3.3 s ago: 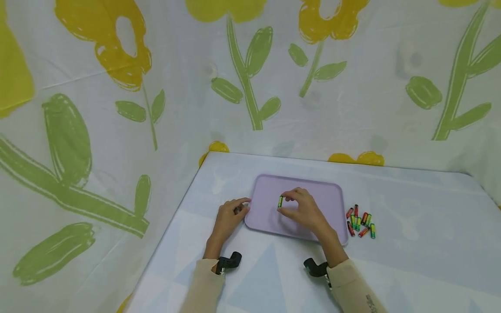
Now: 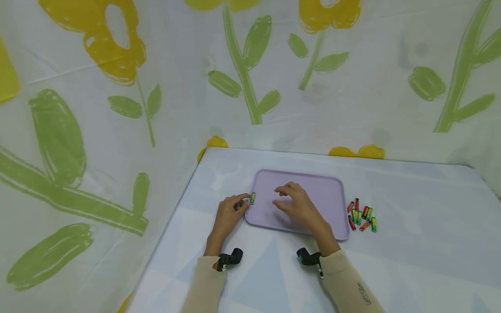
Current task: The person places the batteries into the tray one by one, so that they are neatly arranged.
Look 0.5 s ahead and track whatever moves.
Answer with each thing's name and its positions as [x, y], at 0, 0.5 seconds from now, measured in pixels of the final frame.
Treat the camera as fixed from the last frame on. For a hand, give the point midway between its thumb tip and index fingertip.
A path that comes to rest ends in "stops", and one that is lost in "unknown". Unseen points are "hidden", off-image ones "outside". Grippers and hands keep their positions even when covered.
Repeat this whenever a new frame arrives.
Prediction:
right hand: [273, 199] [300, 202]

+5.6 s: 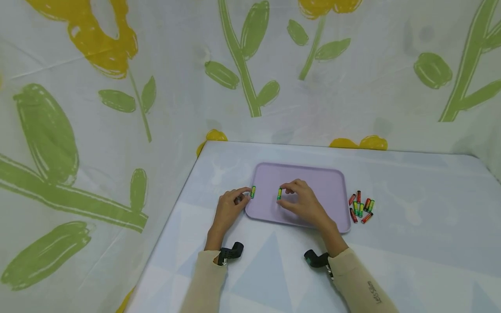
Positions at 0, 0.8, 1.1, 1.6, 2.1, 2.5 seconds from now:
green and yellow battery: [279, 194] [266, 193] [261, 192] [257, 192] stops
right hand: [278, 197] [263, 196] [259, 195] [256, 194] [255, 195] [261, 193]

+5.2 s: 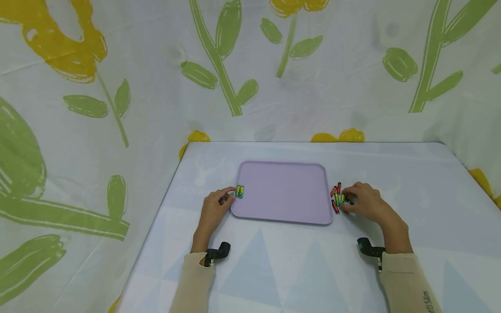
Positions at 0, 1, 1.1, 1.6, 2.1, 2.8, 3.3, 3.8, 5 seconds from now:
green and yellow battery: [342, 199] [322, 190] [320, 189] [304, 190] [290, 190] [271, 190] [261, 191] [253, 191] [247, 191]
right hand: [341, 201] [321, 192] [318, 192] [303, 193] [289, 193] [270, 194] [259, 195] [251, 194] [245, 195]

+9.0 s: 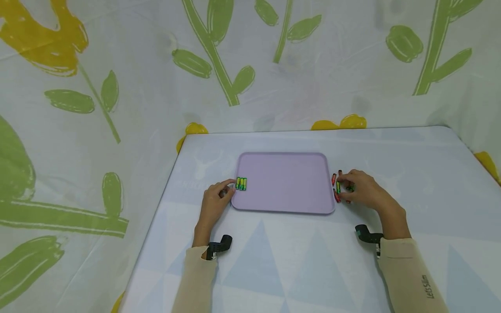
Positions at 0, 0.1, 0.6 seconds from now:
green and yellow battery: [338, 188] [338, 187] [331, 180]
right hand: [339, 189] [339, 189] [331, 181]

